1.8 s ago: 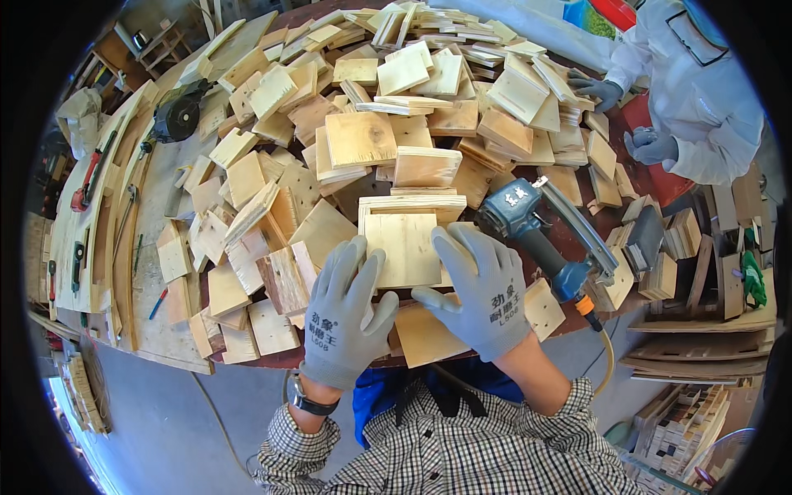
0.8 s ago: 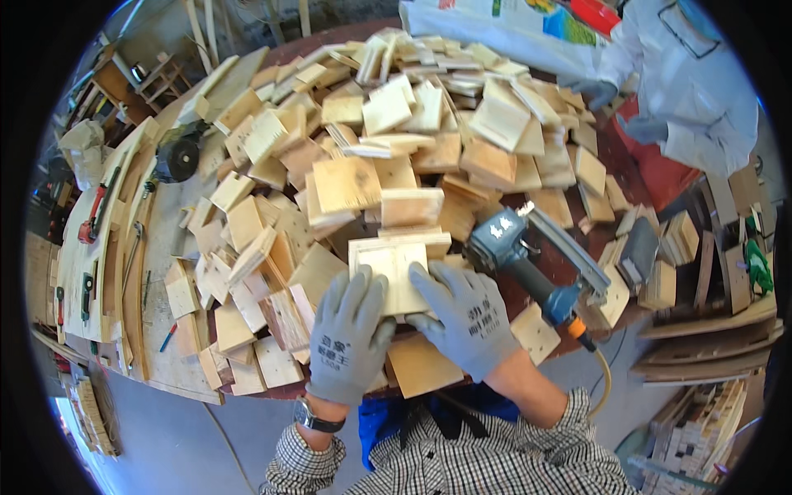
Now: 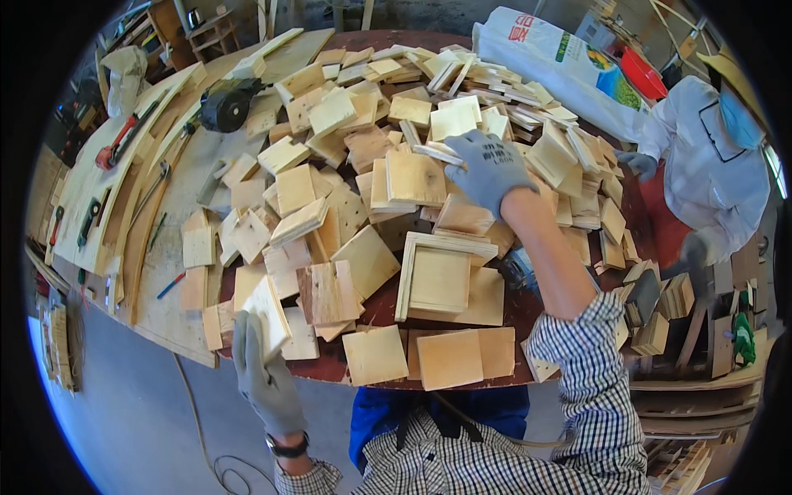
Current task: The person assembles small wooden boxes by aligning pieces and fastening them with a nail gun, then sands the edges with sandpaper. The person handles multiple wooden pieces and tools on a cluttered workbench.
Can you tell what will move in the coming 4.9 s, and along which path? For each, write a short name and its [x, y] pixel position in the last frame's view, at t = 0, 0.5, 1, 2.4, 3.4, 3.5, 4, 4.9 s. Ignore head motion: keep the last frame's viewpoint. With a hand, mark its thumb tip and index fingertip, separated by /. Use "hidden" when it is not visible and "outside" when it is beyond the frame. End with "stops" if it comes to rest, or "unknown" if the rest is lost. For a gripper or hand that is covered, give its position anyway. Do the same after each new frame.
pale striped plywood square: [266, 318] [276, 287] [282, 282] [281, 293] [278, 303] [278, 303] [280, 297] [286, 286]
left hand: [264, 353]/[251, 319] [274, 325]/[261, 285] [284, 318]/[268, 282] [272, 335]/[246, 293] [274, 339]/[246, 300] [274, 339]/[246, 301] [273, 336]/[246, 297] [402, 328]/[418, 296]
right hand: [450, 165]/[451, 142] [449, 156]/[448, 132] [378, 212]/[376, 191] [486, 147]/[501, 115] [514, 99]/[513, 89] [515, 99]/[512, 91] [515, 100]/[510, 89] [484, 140]/[473, 130]

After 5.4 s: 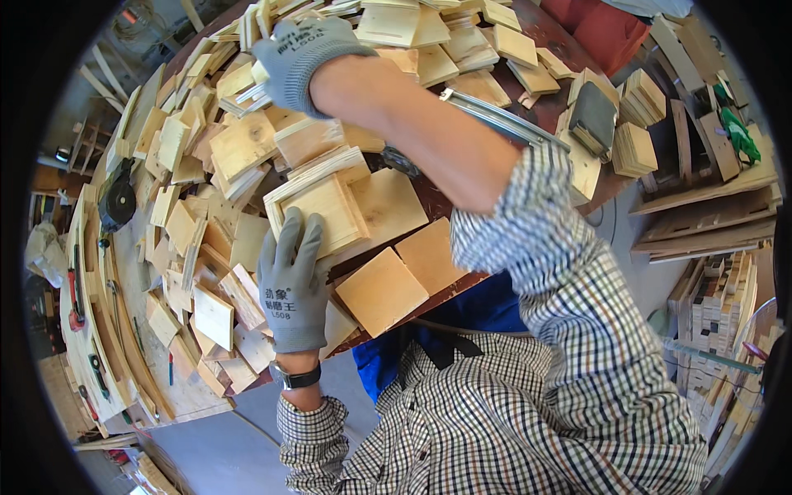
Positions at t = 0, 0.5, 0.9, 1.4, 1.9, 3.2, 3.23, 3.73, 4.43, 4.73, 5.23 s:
left hand: [318, 262]/[315, 218] [327, 262]/[320, 218] [327, 265]/[320, 221] [331, 265]/[323, 220] [335, 267]/[322, 224] [331, 270]/[323, 229] [331, 270]/[323, 230] [330, 263]/[320, 225] [333, 271]/[290, 206] [332, 266]/[315, 217] [328, 265]/[323, 226]
right hand: [281, 78]/[280, 63] [344, 179]/[358, 197] [343, 204]/[364, 203] [351, 204]/[373, 201] [348, 228]/[364, 194] [356, 255]/[358, 192] [358, 255]/[359, 191] [374, 251]/[364, 184] [343, 223]/[361, 192] stops

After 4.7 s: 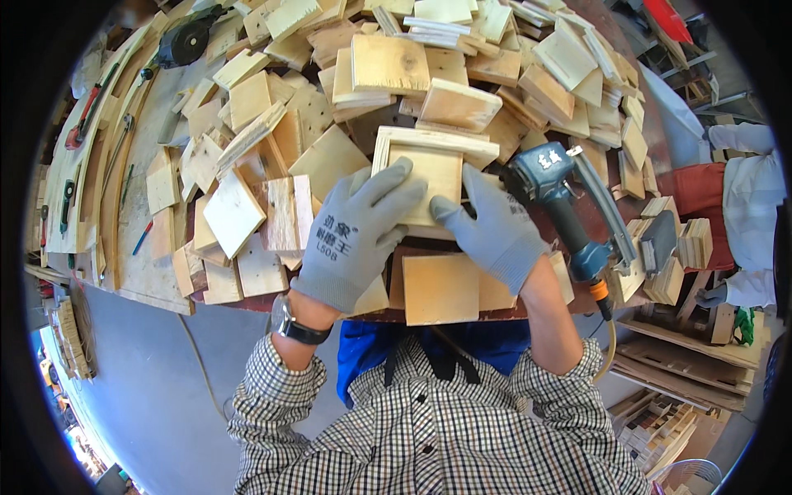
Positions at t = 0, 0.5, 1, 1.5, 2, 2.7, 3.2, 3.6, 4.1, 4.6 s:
tan plywood square: [423, 187] [420, 186] [420, 185] [429, 180] [427, 183] [423, 180] [415, 177] [306, 119] [284, 182] [284, 182]
pale plywood square with dark mark: [436, 25] [436, 25] [436, 25] [438, 23] [440, 22] [563, 164] [557, 201] [490, 194] [431, 191] [425, 192]
left hand: [394, 232]/[413, 178] [391, 229]/[414, 191] [406, 232]/[412, 190] [412, 224]/[418, 185] [409, 227]/[418, 190] [407, 215]/[409, 182] [387, 211]/[385, 170] [253, 213]/[233, 163] [284, 240]/[269, 207] [407, 236]/[419, 192]
right hand: [436, 201]/[457, 177] [432, 206]/[459, 179] [481, 147]/[493, 142] [472, 88]/[474, 67] [466, 42]/[462, 16] [585, 180]/[570, 165] [542, 220]/[557, 198] [498, 211]/[511, 183] [424, 234]/[464, 212] [577, 93]/[586, 87]

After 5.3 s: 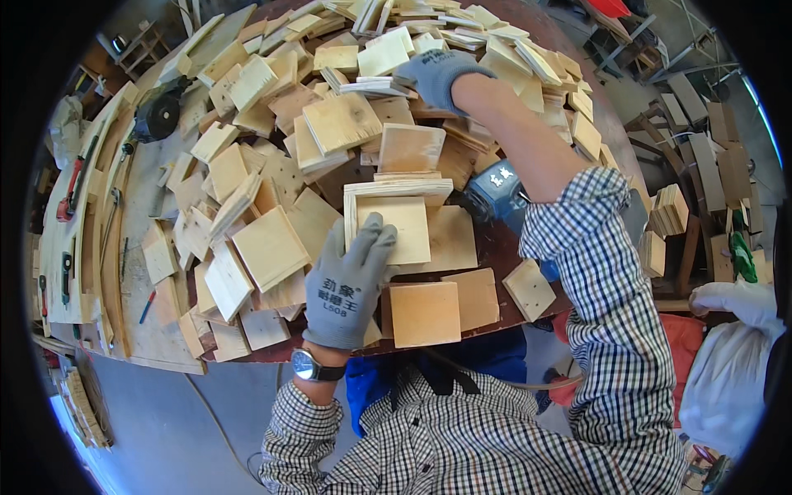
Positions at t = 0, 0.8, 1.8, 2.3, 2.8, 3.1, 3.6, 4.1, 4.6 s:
plain cream plywood square: [398, 83] [425, 62] [391, 231] [392, 230] [388, 227] [394, 227] [383, 226] stops
left hand: [384, 268]/[385, 230] [388, 268]/[377, 232] [371, 274]/[367, 234] [376, 278]/[371, 236] [355, 262]/[366, 221] [363, 257]/[384, 207] [366, 253]/[374, 203] [362, 256]/[364, 206] [356, 249]/[370, 202]
right hand: [421, 80]/[400, 74] [470, 86]/[467, 69] [403, 265]/[430, 217] [403, 271]/[431, 211] [517, 303]/[541, 264] [555, 342]/[566, 323] [680, 230]/[689, 221] [641, 230]/[654, 205] [622, 239]/[622, 212]

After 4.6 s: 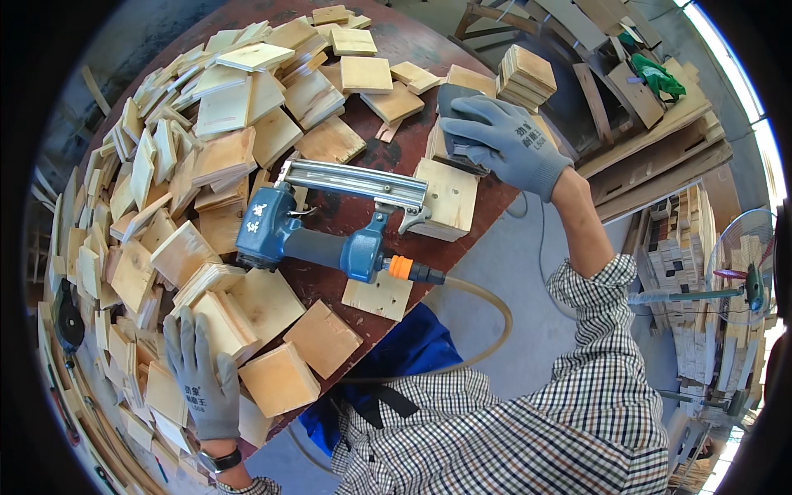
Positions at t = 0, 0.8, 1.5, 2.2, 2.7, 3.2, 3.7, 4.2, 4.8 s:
plain cream plywood square: [218, 327] [217, 325] [209, 337] [209, 337] [209, 337] [216, 329] [203, 334] [202, 334] [210, 336]
blue pneumatic nail gun: [322, 231] [322, 231] [314, 234] [348, 195] [351, 198] stops
thick plywood block with two holes: [443, 199] [443, 191] [443, 199] [528, 235] [310, 248] [273, 292] [260, 303] stops
thin plywood square with two holes: [377, 292] [377, 292] [377, 292] [377, 292] [377, 292] [377, 292] [402, 342] [425, 346] [333, 320]
left hand: [216, 357]/[196, 317] [227, 353]/[203, 311] [334, 250]/[348, 256] [371, 197]/[376, 219] [239, 391]/[213, 368] [237, 363]/[204, 332] [280, 364]/[236, 313] [261, 340]/[242, 313] [232, 360]/[202, 327]
right hand: [469, 154]/[444, 126] [432, 232]/[452, 175] [435, 235]/[452, 186] [506, 296]/[558, 204] [312, 330]/[318, 224] [297, 328]/[267, 247] [414, 351]/[410, 317] [430, 364]/[435, 331] [355, 302]/[358, 253]

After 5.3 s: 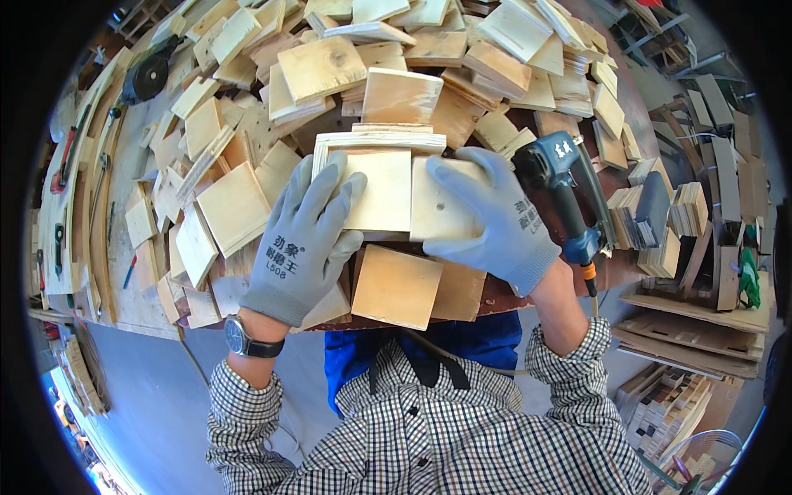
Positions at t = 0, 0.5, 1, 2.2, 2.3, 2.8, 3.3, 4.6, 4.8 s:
right hand: [436, 246]/[435, 166] [436, 241]/[430, 162] [437, 244]/[429, 166] [437, 239]/[430, 164] [437, 238]/[430, 163] [436, 241]/[430, 165] [433, 239]/[429, 163] [437, 235]/[420, 167] [438, 240]/[412, 180]

